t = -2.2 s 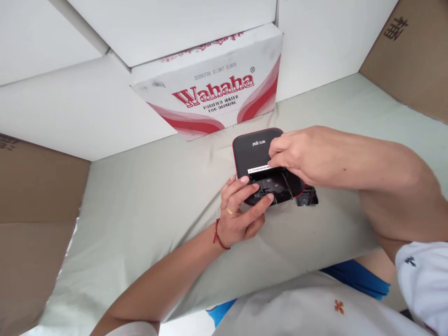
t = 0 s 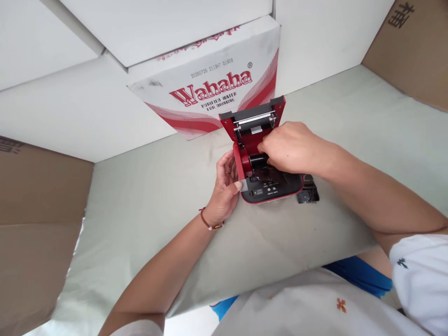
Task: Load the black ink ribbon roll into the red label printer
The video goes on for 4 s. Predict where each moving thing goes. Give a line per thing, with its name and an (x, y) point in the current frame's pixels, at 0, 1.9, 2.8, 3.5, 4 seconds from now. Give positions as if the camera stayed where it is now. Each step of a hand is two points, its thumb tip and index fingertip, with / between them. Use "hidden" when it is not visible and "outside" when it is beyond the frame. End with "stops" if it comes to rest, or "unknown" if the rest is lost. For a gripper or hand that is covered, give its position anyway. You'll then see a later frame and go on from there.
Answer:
wide black ink ribbon roll: (263, 162) hidden (315, 136) (315, 136) hidden
black ink ribbon roll: (307, 188) (279, 169) (263, 158) (261, 160) hidden
left hand: (242, 185)/(233, 151) (237, 189)/(230, 157) (263, 212)/(276, 202) (267, 216)/(284, 210) (267, 216)/(284, 212)
right hand: (274, 153)/(270, 157) (280, 167)/(270, 168) (271, 156)/(260, 153) (262, 120)/(248, 100) (288, 160)/(284, 175)

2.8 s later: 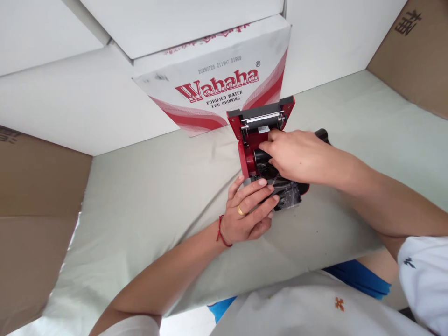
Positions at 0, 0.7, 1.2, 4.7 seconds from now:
wide black ink ribbon roll: (321, 137) (321, 137) hidden (303, 166)
black ink ribbon roll: (267, 158) (311, 187) stops
left hand: (266, 212)/(282, 202) (270, 216)/(289, 211) (271, 216)/(289, 212) (245, 185)/(237, 150)
right hand: (276, 156)/(264, 153) (271, 119)/(257, 98) (294, 161)/(289, 175) (305, 170)/(304, 167)

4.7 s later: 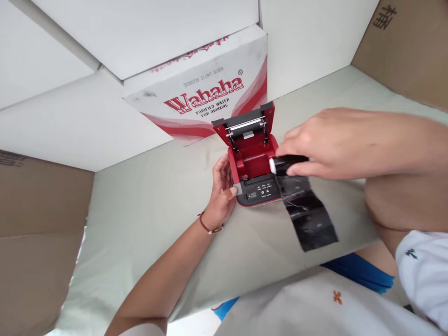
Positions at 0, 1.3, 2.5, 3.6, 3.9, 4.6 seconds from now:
wide black ink ribbon roll: (290, 166) (260, 161) hidden hidden (256, 162) (258, 163)
left hand: (236, 189)/(228, 156) (234, 190)/(228, 158) (252, 210)/(257, 197) (238, 188)/(216, 151) (238, 189)/(223, 153) (237, 189)/(229, 155)
right hand: (293, 170)/(291, 167) (255, 157)/(245, 153) (280, 166)/(280, 178) unknown

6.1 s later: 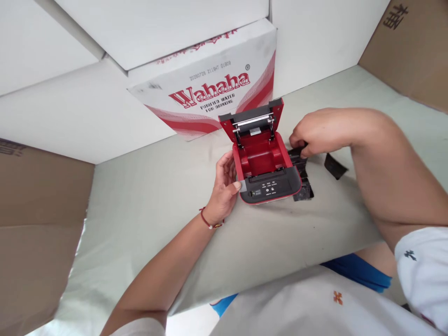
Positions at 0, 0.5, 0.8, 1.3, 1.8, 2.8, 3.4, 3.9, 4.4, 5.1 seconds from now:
black ink ribbon roll: (297, 155) (275, 159) (260, 162) (258, 157) (260, 155) (256, 157) (256, 157) hidden hidden hidden
left hand: (237, 184)/(233, 152) (237, 185)/(233, 152) (240, 184)/(233, 152) (242, 185)/(234, 153) (242, 184)/(234, 153) (256, 201)/(271, 192) (263, 207)/(284, 192) (261, 207)/(281, 194) (262, 207)/(283, 194) (240, 186)/(216, 142)

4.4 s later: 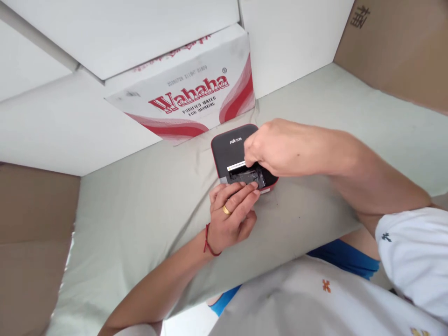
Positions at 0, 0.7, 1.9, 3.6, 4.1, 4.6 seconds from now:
left hand: (248, 206)/(262, 191) (225, 187)/(200, 146) (224, 187)/(215, 153) (220, 186)/(216, 154) stops
right hand: (265, 162)/(267, 175) (274, 181)/(281, 187) unknown

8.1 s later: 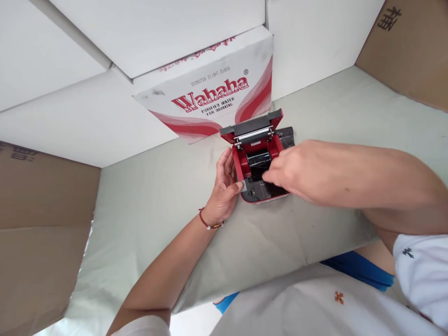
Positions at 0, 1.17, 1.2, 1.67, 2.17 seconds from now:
wide black ink ribbon roll: (260, 161) (263, 164) (263, 164) (296, 138) (301, 134)
right hand: (277, 176)/(277, 185) (272, 158)/(268, 161) (272, 158)/(268, 161) (299, 132)/(292, 132) (289, 131)/(285, 126)

